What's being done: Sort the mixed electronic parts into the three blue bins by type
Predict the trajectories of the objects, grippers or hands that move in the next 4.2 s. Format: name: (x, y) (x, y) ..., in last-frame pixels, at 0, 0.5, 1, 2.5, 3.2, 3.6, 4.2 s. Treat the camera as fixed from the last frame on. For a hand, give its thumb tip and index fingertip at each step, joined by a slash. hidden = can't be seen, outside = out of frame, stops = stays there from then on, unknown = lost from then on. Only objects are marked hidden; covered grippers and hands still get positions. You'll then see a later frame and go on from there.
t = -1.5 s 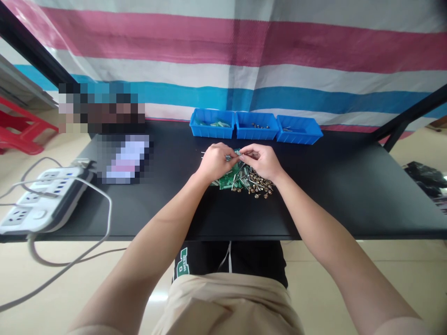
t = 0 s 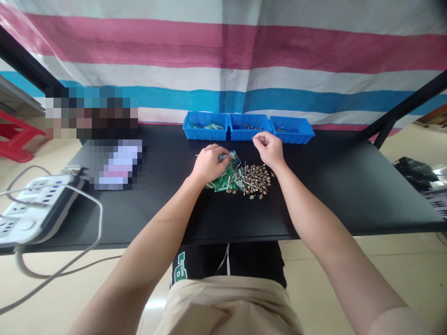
small metal screw: hidden hidden hidden (242, 160) (234, 153) (230, 154) (237, 143)
right hand: (254, 140)/(253, 140) (251, 142)/(255, 126) (248, 145)/(249, 131) (241, 159)/(243, 161) (234, 153)/(236, 155) (233, 161)/(228, 155) (240, 153)/(235, 142)

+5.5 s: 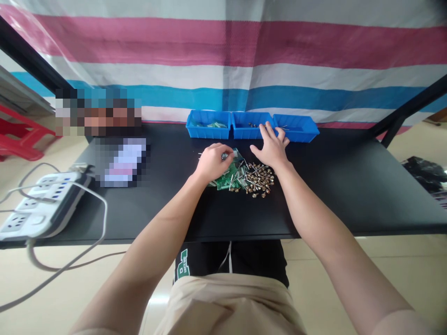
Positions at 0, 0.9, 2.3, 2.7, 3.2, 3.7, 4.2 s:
thin silver pin: hidden hidden hidden (241, 159) (240, 154) (279, 123) (286, 128)
left hand: (231, 154)/(233, 155) (236, 160)/(235, 157) (231, 157)/(234, 156) (238, 157)/(238, 158) (234, 152)/(232, 156) (227, 149)/(226, 147) (228, 153)/(228, 152)
right hand: (252, 146)/(260, 125) (248, 150)/(247, 147) (242, 164)/(238, 167) (243, 158)/(241, 161) (243, 156)/(243, 157) (283, 129)/(281, 130) (292, 130)/(292, 132)

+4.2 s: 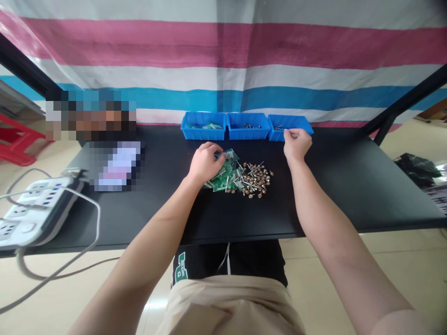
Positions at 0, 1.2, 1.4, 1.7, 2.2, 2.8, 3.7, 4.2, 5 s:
small clear green bag of parts: (230, 157) (230, 157) (230, 157) (230, 157) (231, 159) (235, 151) (227, 146) (199, 109) (200, 124)
left hand: (224, 154)/(224, 153) (226, 159)/(227, 160) (225, 159)/(226, 160) (225, 157)/(225, 160) (225, 150)/(224, 158) (231, 153)/(230, 155) (221, 145)/(218, 136) (211, 136)/(204, 114) (217, 144)/(214, 132)
right hand: (287, 130)/(287, 132) (232, 166)/(225, 158) (231, 169)/(224, 161) (230, 169)/(225, 163) (236, 155)/(234, 160) (241, 142)/(242, 147) (236, 154)/(233, 147) (233, 156)/(231, 144) (223, 177)/(221, 161)

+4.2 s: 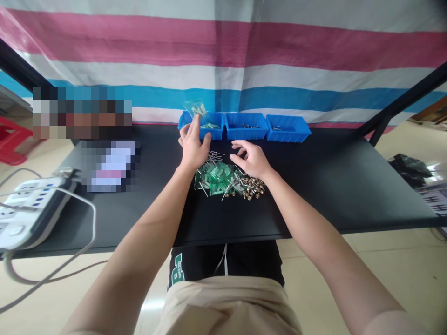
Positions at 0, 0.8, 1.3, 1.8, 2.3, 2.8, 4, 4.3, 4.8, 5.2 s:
small clear green bag of parts: (196, 109) (197, 124) (197, 124) (197, 124) (197, 124) (197, 124) hidden hidden hidden hidden
small clear green bag of parts: (225, 170) (225, 170) (226, 170) (225, 157) (228, 151) (232, 148) (201, 119) (196, 119) (200, 123) (200, 123)
left hand: (209, 136)/(202, 114) (215, 145)/(211, 132) (226, 157)/(228, 152) (228, 154)/(227, 146) (229, 154)/(217, 143) (227, 157)/(226, 155) (214, 143)/(199, 116) (213, 142)/(194, 117) (210, 141)/(198, 123) (217, 148)/(212, 131)
right hand: (231, 156)/(229, 144) (220, 177)/(218, 161) (225, 171)/(226, 169) (227, 155)/(233, 157) (229, 147)/(238, 151) (232, 144)/(241, 148) (225, 158)/(227, 150) (225, 159)/(226, 151) (226, 161)/(227, 153) (223, 175)/(224, 158)

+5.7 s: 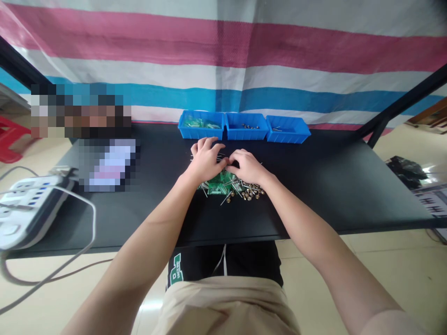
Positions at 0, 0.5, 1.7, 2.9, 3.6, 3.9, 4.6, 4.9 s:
small clear green bag of parts: (230, 170) (230, 163) (228, 134) (193, 122) stops
left hand: (226, 159)/(226, 148) (227, 154)/(228, 149) (221, 149)/(224, 138) (216, 148)/(215, 130) (226, 161)/(229, 152) (226, 161)/(230, 153) (227, 164)/(231, 163) (226, 163)/(230, 156)
right hand: (226, 167)/(228, 168) (230, 157)/(234, 159) (234, 147)/(239, 136) (228, 173)/(228, 162) (231, 170)/(231, 166) (231, 175)/(233, 169) (232, 166)/(232, 167) (231, 166)/(228, 163)

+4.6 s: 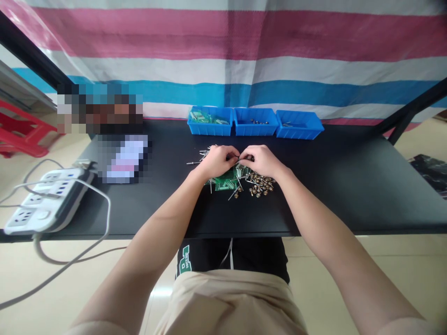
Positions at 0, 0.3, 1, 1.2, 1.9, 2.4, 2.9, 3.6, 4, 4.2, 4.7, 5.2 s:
thin silver pin: (238, 158) (237, 157) (241, 154) (241, 152) (270, 123) (292, 126) hidden hidden hidden hidden hidden hidden
small metal screw: hidden hidden hidden hidden hidden hidden hidden (237, 187) (236, 183) (235, 179) (238, 169) (241, 154)
left hand: (235, 159)/(239, 159) (234, 158)/(238, 151) (237, 152)/(239, 156) (237, 151)/(239, 155) (235, 150)/(231, 154) (239, 165)/(238, 161) (238, 162)/(236, 162) (232, 161)/(235, 161) (232, 161)/(235, 161) (232, 161)/(235, 160) (238, 159)/(241, 161) (241, 154)/(240, 164)
right hand: (239, 161)/(240, 163) (238, 162)/(236, 158) (244, 154)/(246, 157) (245, 152)/(246, 155) (276, 128)/(274, 131) (298, 126)/(298, 130) (261, 139)/(265, 141) (240, 192)/(237, 183) (237, 184)/(235, 185) (239, 180)/(236, 184) (242, 172)/(239, 172) (243, 158)/(239, 156)

